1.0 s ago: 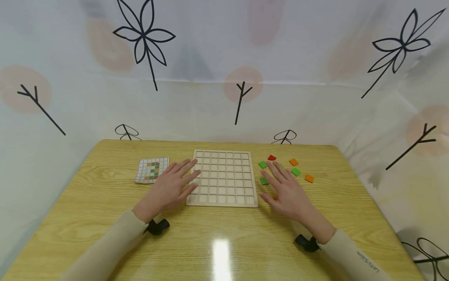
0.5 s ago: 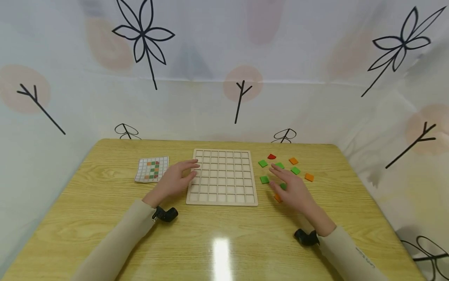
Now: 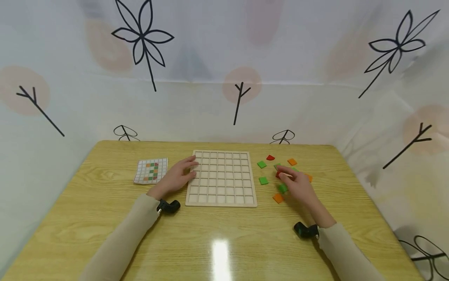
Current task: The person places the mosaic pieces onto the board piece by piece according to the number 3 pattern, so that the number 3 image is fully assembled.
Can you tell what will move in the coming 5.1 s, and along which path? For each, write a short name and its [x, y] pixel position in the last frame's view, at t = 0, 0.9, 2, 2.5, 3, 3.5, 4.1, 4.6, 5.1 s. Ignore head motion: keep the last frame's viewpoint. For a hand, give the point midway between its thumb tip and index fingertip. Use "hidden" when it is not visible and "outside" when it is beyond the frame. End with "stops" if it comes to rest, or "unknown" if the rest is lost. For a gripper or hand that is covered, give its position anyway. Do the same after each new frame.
red mosaic piece with a cut corner: [279, 175] [279, 174] [279, 174] [280, 173] [273, 167] [253, 161] [234, 159] [230, 160] [230, 162]
right hand: [285, 171] [284, 175] [283, 175] [283, 174] [276, 168] [256, 162] [237, 160] stops

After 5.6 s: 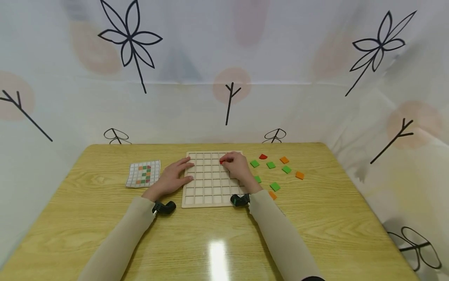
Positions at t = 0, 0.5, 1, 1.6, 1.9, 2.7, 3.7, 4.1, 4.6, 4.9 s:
right hand: [227, 162] [229, 160] [241, 158] [265, 167] [275, 175] [283, 185] [281, 187] [281, 187] [283, 185] [282, 182]

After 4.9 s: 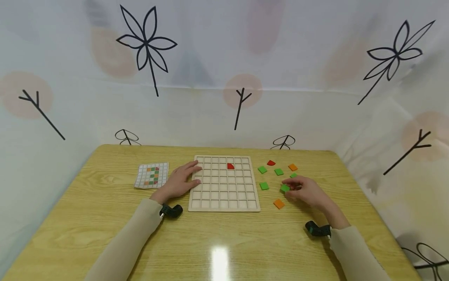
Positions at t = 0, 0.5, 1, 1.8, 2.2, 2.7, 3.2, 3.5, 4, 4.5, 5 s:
green square mosaic piece: [285, 188] [276, 183] [256, 174] [232, 167] [225, 165] stops
right hand: [291, 189] [282, 184] [262, 175] [238, 167] [231, 166] [230, 167] [230, 167] [229, 167] [230, 167] [233, 164] [240, 160]

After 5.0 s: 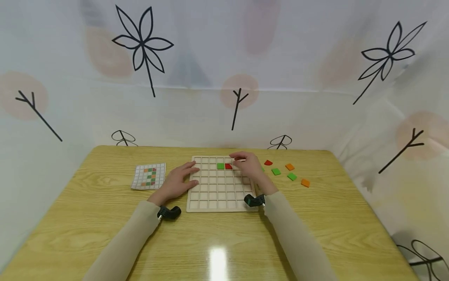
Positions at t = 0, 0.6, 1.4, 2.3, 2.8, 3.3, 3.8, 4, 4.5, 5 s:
orange square mosaic piece: [277, 203] [277, 203] [277, 203] [275, 203] [275, 200] [274, 200] [273, 195] [270, 190] [259, 180] [240, 171]
right hand: [238, 160] [262, 170] [280, 196] [281, 204] [279, 202] [278, 201] [277, 196] [275, 192] [264, 181] [245, 172]

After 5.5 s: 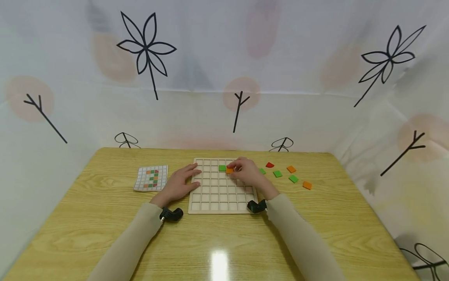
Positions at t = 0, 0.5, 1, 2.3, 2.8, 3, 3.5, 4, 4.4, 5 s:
orange square mosaic piece: [229, 171] [220, 169] [218, 169] [214, 168] stops
right hand: [234, 172] [225, 170] [222, 170] [221, 169] [221, 169] [221, 169] [221, 170] [220, 168] [220, 168] [223, 166]

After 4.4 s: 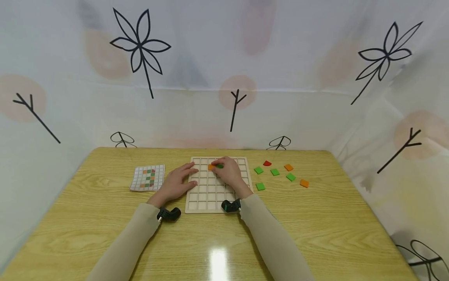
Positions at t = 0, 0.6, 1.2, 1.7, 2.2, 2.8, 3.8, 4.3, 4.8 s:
right hand: [217, 167] [220, 165] [232, 161] [255, 168] [267, 182] [266, 186] [266, 187] [266, 184] [261, 182]

